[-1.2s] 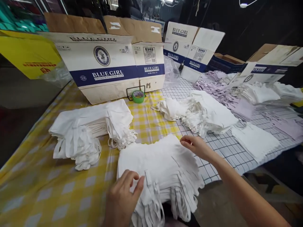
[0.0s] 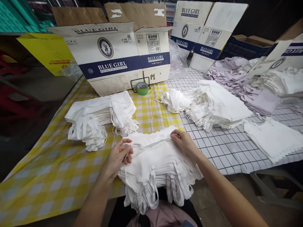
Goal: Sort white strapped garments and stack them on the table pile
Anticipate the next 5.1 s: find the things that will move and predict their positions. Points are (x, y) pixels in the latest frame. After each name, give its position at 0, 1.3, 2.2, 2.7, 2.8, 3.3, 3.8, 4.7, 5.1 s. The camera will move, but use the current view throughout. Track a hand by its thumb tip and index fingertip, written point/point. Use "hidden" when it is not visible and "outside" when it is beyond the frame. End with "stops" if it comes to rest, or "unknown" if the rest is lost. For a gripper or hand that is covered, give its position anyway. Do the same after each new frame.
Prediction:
white strapped garment: (154, 143) (159, 148) (154, 147) (152, 145) (151, 145) (152, 142) (151, 142) (92, 118) (84, 102)
left hand: (133, 145)/(131, 142) (139, 167)/(142, 161) (127, 138)/(124, 144) (124, 141)/(122, 145) (124, 141)/(123, 146) (124, 142)/(121, 146) (123, 144)/(122, 143) (15, 133)/(25, 130) (37, 98)/(43, 98)
right hand: (174, 136)/(172, 138) (195, 147)/(191, 146) (173, 129)/(175, 129) (171, 125)/(170, 126) (172, 123)/(171, 124) (174, 120)/(174, 121) (175, 118)/(175, 118) (138, 89)/(142, 90) (113, 81)/(116, 85)

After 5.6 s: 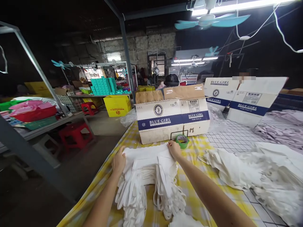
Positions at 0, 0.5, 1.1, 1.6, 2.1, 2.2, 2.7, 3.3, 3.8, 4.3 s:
white strapped garment: (185, 221) (185, 221) (185, 221) outside outside outside outside outside outside outside
left hand: (124, 153)/(125, 147) (143, 165)/(140, 154) outside outside outside outside outside outside outside unknown
right hand: (168, 144)/(169, 144) (192, 160)/(191, 156) outside outside outside outside outside outside outside unknown

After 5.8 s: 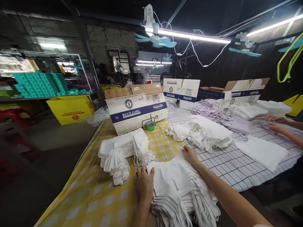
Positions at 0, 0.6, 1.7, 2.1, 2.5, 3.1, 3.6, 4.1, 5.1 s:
white strapped garment: (171, 173) (165, 147) (126, 142) (125, 141) stops
white strapped garment: hidden (168, 178) (168, 178) (168, 178) (168, 178) (168, 178) (169, 176) (172, 174) (171, 172)
left hand: (151, 168)/(149, 171) (135, 155)/(134, 157) (106, 142)/(103, 142) (106, 141)/(100, 136) unknown
right hand: (182, 149)/(183, 150) (185, 128)/(184, 129) (141, 131)/(142, 131) (141, 130)/(141, 129) (149, 134)/(147, 131) (196, 166)/(195, 166) (196, 165)/(193, 167) (193, 161)/(191, 163) (188, 158)/(189, 161)

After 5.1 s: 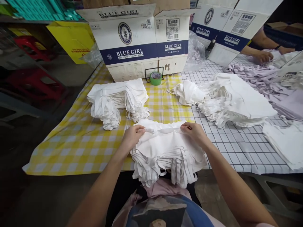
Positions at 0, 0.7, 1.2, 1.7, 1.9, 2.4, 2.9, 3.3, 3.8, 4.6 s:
white strapped garment: (162, 131) (165, 136) (165, 134) (162, 135) (163, 135) (162, 137) (163, 136) (160, 112) (119, 88) (110, 91)
left hand: (146, 130)/(146, 131) (148, 157)/(150, 144) (149, 167)/(151, 151) unknown
right hand: (183, 128)/(182, 131) (208, 139)/(201, 135) (214, 143)/(204, 140) (193, 118)/(195, 124) (183, 122)/(188, 123) (184, 123)/(185, 123) (183, 122)/(186, 126) (197, 97)/(197, 101) (162, 55)/(163, 62) unknown

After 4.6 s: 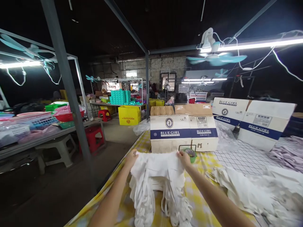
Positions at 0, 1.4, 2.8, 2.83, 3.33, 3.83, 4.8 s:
left hand: (139, 152)/(138, 151) outside outside outside outside outside unknown

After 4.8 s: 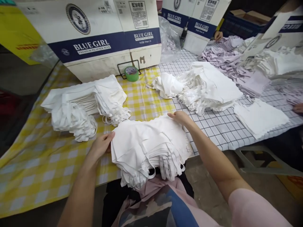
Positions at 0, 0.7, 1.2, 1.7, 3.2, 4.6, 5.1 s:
white strapped garment: (148, 135) (146, 134) (145, 133) (133, 115) (85, 95) (80, 93) (80, 95)
right hand: (169, 115)/(176, 119) (165, 111)/(167, 114) (164, 112)/(167, 114) (169, 89)/(170, 92) (102, 74)/(105, 78) (95, 78)/(96, 74) (103, 84)/(103, 79)

